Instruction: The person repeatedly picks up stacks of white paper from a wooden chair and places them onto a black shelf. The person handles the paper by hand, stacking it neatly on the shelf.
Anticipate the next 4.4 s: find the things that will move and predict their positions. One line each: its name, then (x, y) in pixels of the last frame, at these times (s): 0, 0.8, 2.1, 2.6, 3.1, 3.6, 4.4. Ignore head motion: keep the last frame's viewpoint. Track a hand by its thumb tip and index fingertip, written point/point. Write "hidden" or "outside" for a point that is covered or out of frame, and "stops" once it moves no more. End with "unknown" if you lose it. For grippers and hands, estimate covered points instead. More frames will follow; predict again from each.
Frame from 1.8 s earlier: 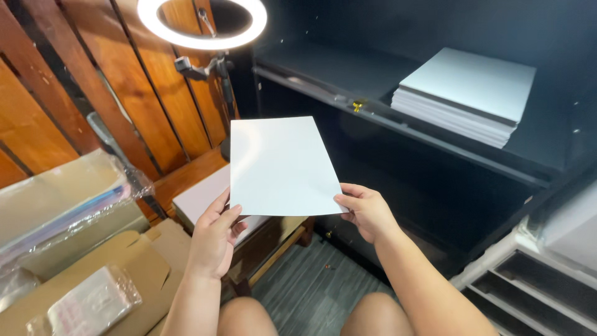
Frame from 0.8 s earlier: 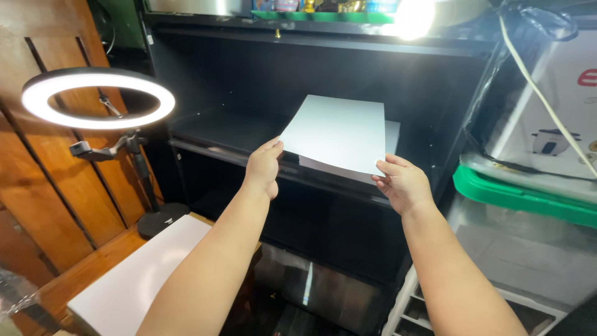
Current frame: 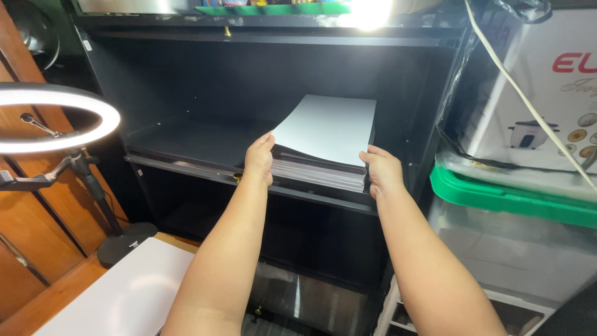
white paper sheet: (330, 127) (328, 137) (325, 137) (325, 140) (200, 194) stops
left hand: (272, 135)/(275, 132) (273, 143)/(277, 142) (295, 181)/(288, 151) (291, 189)/(280, 154) (154, 325)/(131, 306) outside outside
right hand: (359, 153)/(369, 147) (355, 156)/(366, 152) (341, 188)/(347, 164) (341, 190)/(349, 166) (296, 224)/(302, 210) (180, 320)/(176, 304) outside/(143, 330)

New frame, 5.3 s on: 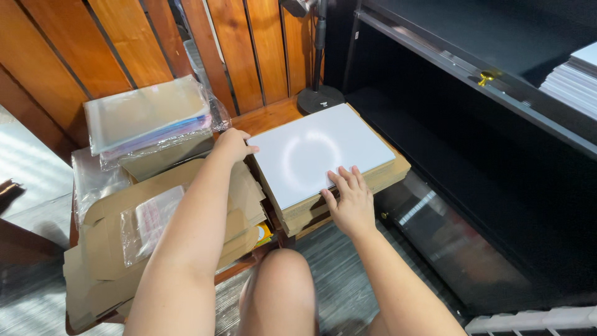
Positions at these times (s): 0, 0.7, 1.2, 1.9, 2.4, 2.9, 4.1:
white paper sheet: (320, 152) (320, 151) (320, 152) (320, 148) (318, 151) (332, 158) (348, 157)
left hand: (258, 149)/(249, 138) (260, 149)/(245, 134) (272, 181)/(271, 183) (275, 188)/(274, 187) (278, 185)/(268, 180) (271, 178)/(257, 171) (302, 186)/(295, 171)
right hand: (322, 191)/(329, 176) (322, 190)/(330, 176) (324, 188)/(333, 178) (286, 189)/(287, 199) (300, 202)/(301, 211) (350, 215)/(353, 221) (388, 202)/(394, 188)

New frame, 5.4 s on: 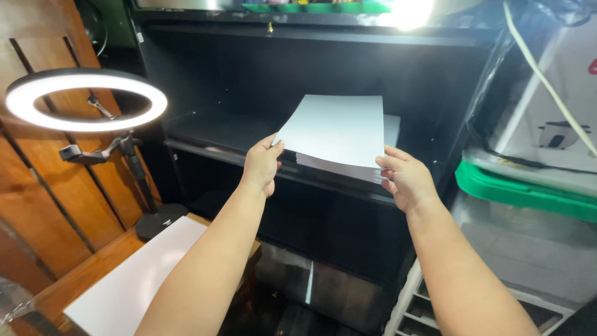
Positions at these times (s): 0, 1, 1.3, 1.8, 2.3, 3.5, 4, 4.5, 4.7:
white paper sheet: (338, 128) (356, 127) (356, 130) (355, 133) stops
left hand: (284, 140)/(280, 133) (305, 131)/(305, 126) (306, 133)/(306, 129) (306, 136)/(305, 134) (306, 140)/(301, 136) (326, 258)/(322, 219) (256, 328)/(254, 304) outside/(214, 322) outside/(198, 329)
right hand: (374, 160)/(382, 148) (381, 151)/(390, 143) (381, 152)/(390, 144) (380, 153)/(388, 146) (382, 156)/(394, 148) (364, 188)/(366, 174) unknown

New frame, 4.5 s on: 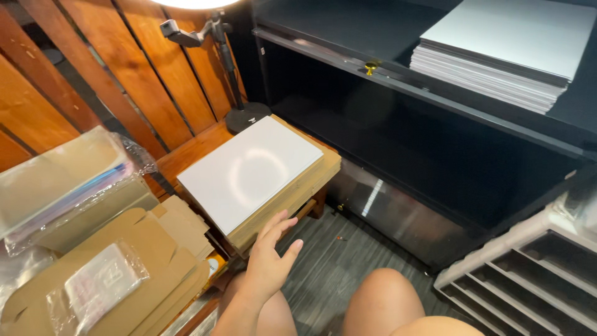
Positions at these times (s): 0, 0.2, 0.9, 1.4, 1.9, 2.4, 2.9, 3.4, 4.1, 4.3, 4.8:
white paper sheet: (250, 171) (250, 171) (250, 171) (250, 171) (253, 170) (254, 169) (243, 170) (243, 168) (250, 169) (257, 169) (271, 167)
left hand: (298, 242)/(297, 221) (283, 242)/(283, 223) (182, 196)/(177, 192) (193, 184)/(178, 173) (200, 186)/(182, 173) (187, 178)/(175, 177) (207, 217)/(207, 215) (213, 221)/(216, 216) (210, 204)/(202, 207) (207, 202)/(200, 207) (226, 210)/(223, 208)
right hand: outside (313, 238)/(320, 261) (264, 203)/(266, 185) (254, 202)/(264, 186) (254, 203)/(265, 186) (255, 201)/(265, 186) (268, 196)/(272, 194) (228, 218)/(232, 226) (256, 219)/(259, 226) (279, 214)/(283, 220) (321, 200)/(319, 200)

